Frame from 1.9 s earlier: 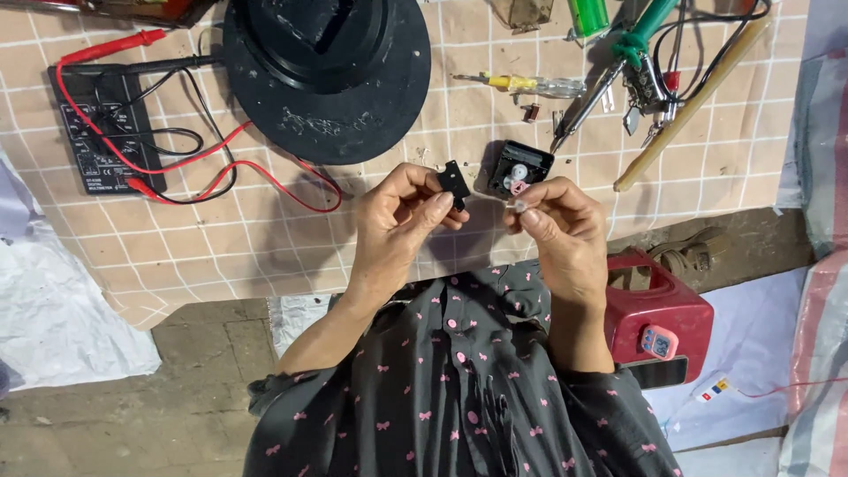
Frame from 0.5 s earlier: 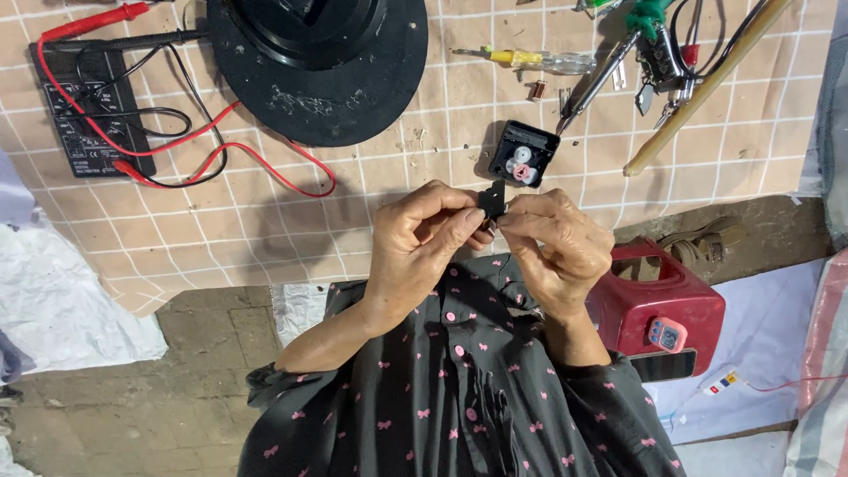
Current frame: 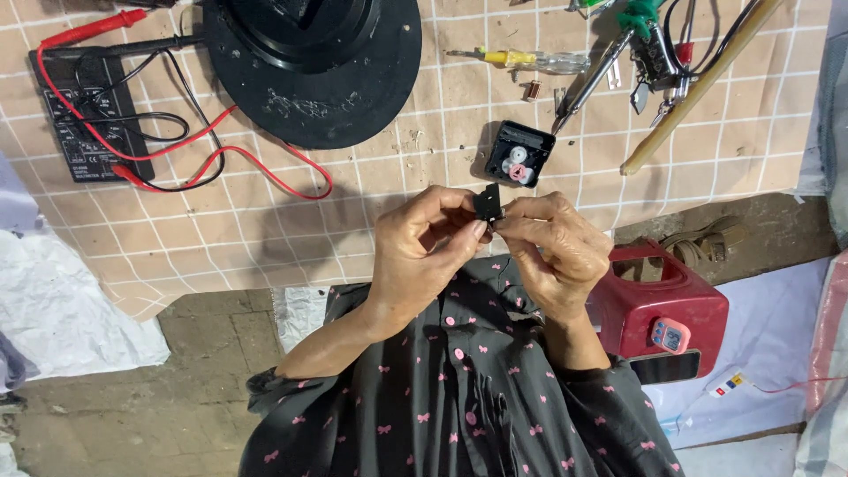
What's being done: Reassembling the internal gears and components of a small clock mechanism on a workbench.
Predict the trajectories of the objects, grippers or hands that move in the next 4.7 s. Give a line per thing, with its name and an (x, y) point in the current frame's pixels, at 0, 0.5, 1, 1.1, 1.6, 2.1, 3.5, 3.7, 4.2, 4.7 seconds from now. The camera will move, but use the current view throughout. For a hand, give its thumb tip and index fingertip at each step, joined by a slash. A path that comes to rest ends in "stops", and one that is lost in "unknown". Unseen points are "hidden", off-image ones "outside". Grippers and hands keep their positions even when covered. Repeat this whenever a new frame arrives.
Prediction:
small black plastic cover plate: (488, 204) (488, 202) (494, 200) (495, 202) (497, 230) (513, 199) (509, 153) (509, 153) stops
copper coil with small circuit board: (490, 227) (490, 222) (502, 220) (499, 220) (489, 237) (499, 211) (504, 173) (504, 174) (496, 179) (496, 174)
left hand: (483, 223)/(481, 210) (484, 224)/(479, 212) (488, 221)/(482, 209) (489, 223)/(485, 207) (487, 240)/(492, 219) (501, 207)/(497, 206) (491, 166)/(487, 174) (488, 166)/(485, 176) stops
right hand: (495, 224)/(494, 232) (496, 221)/(495, 227) (514, 218)/(512, 195) (505, 218)/(502, 205) (490, 236)/(492, 231) (504, 207)/(506, 208) (545, 173)/(546, 166) (516, 177)/(516, 162) (503, 184)/(522, 154) (559, 169)/(560, 149)

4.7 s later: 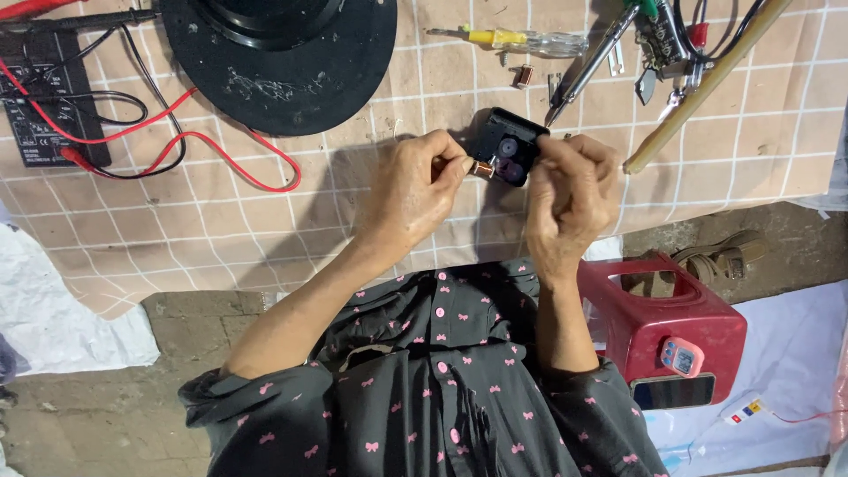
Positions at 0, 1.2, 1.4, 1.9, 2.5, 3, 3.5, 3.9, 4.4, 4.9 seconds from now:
small black plastic cover plate: (486, 146) (480, 147) (481, 152) (484, 148) (485, 150) (498, 177) (496, 204) (545, 185) (505, 161) (505, 159)
copper coil with small circuit board: (482, 170) (504, 166) (566, 141) (554, 138) stops
left hand: (466, 162)/(464, 169) (462, 160)/(462, 170) (463, 162)/(456, 175) (466, 162)/(453, 173) (461, 161)/(458, 174) (476, 176)/(469, 193) (470, 194)/(461, 197) (477, 187)/(485, 82) (483, 169)/(491, 92) (480, 164)/(491, 92)
right hand: (548, 161)/(548, 136) (507, 174)/(520, 167) (571, 148)/(578, 148) (553, 141)/(564, 142) (569, 148)/(590, 125) (516, 181)/(531, 160) (507, 212)/(521, 204) (561, 190)/(570, 189) (522, 167)/(530, 162) (523, 169)/(535, 157)

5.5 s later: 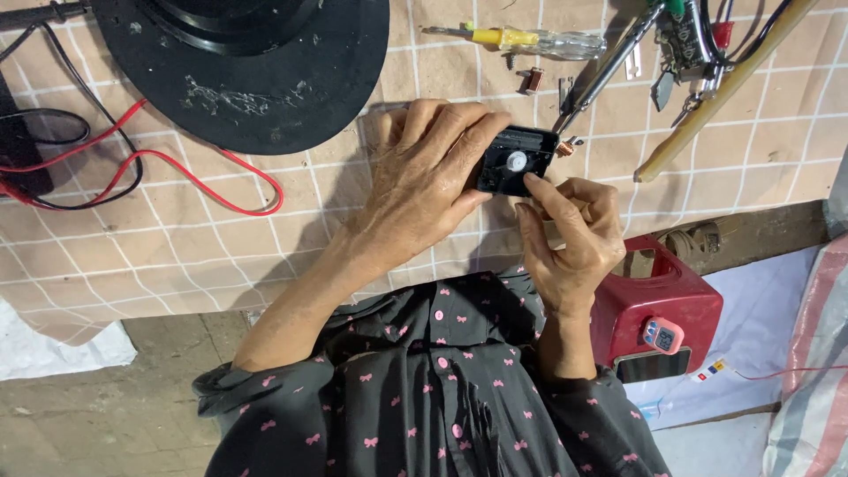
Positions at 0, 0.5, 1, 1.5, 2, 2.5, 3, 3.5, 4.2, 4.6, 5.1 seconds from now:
black clock movement case with gears: (517, 160) (516, 160) (518, 162) (517, 164) (515, 170) (512, 157) (492, 115) (474, 56) (470, 35) (472, 45) (475, 42)
small black plastic cover plate: (511, 183) (509, 181) (513, 183) (510, 186) (505, 193) (503, 182) (483, 147) (472, 90) (472, 62) (474, 70) (479, 70)
left hand: (488, 189)/(504, 118) (488, 196)/(504, 118) (507, 177)/(505, 123) (498, 169)/(505, 127) (492, 220)/(513, 124) (496, 204)/(502, 109) (486, 176)/(477, 58) (469, 124)/outside (477, 101)/outside (471, 107)/outside (472, 104)/outside
right hand: (526, 196)/(538, 177) (522, 201)/(530, 185) (523, 196)/(528, 185) (525, 196)/(522, 185) (530, 206)/(527, 194) (529, 193)/(520, 179) (519, 154)/(508, 140) (524, 108)/(537, 91) (639, 124)/(649, 114) (653, 125)/(665, 120) (743, 179)/(764, 168)

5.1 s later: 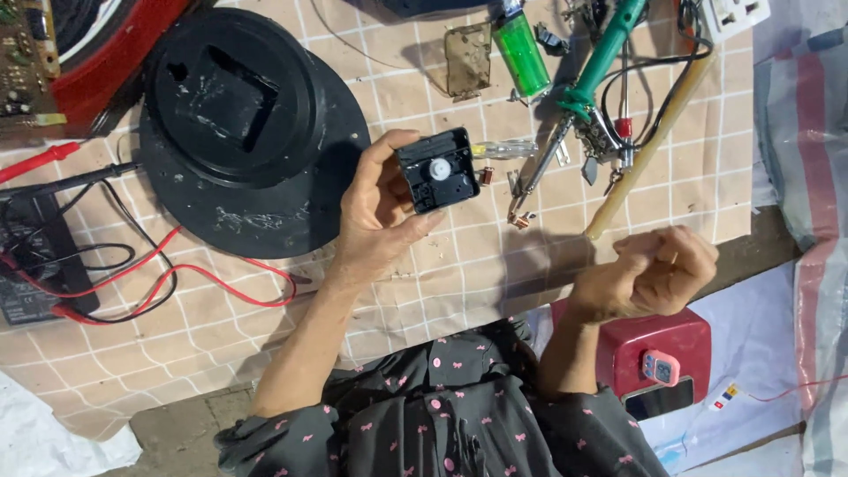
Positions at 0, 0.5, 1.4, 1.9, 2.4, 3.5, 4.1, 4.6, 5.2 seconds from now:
black clock movement case with gears: (437, 171) (436, 170) (443, 181) (444, 180) (443, 180) (445, 185) stops
small black plastic cover plate: (443, 191) (442, 190) (448, 200) (449, 198) (449, 198) (449, 204) stops
copper coil with small circuit board: (523, 220) (517, 217) (510, 236) (506, 238) (508, 246) (515, 233) (515, 231) (508, 229) (501, 228)
left hand: (441, 214)/(413, 139) (445, 215)/(408, 135) (448, 221)/(424, 146) (451, 215)/(427, 142) (452, 216)/(425, 142) (447, 223)/(426, 153) stops
right hand: (654, 245)/(664, 238) (519, 220)/(524, 216) (515, 229)/(505, 217) (513, 232)/(502, 223) (513, 245)/(501, 230) (502, 233)/(515, 227) (506, 230)/(518, 227) (504, 234)/(519, 219) (503, 226)/(508, 219)

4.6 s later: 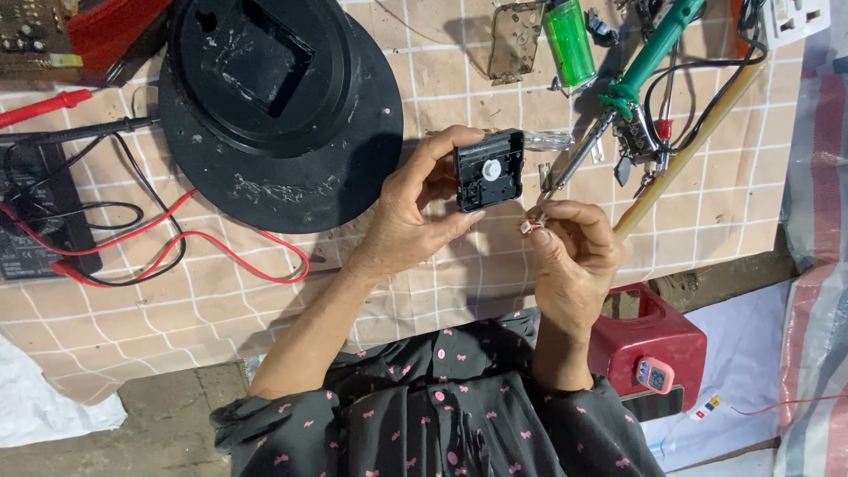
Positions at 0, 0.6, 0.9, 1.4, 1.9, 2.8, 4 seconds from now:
small black plastic cover plate: (493, 191) (494, 191) (490, 193) hidden hidden (490, 190) (470, 195)
copper coil with small circuit board: (534, 224) (528, 222) (511, 206) (477, 200) (473, 195) stops
right hand: (536, 228)/(552, 214) (538, 219)/(544, 213) (513, 197)/(519, 193) (482, 176)/(480, 176) (474, 168)/(476, 171) (495, 192)/(490, 191) (509, 186)/(486, 192)

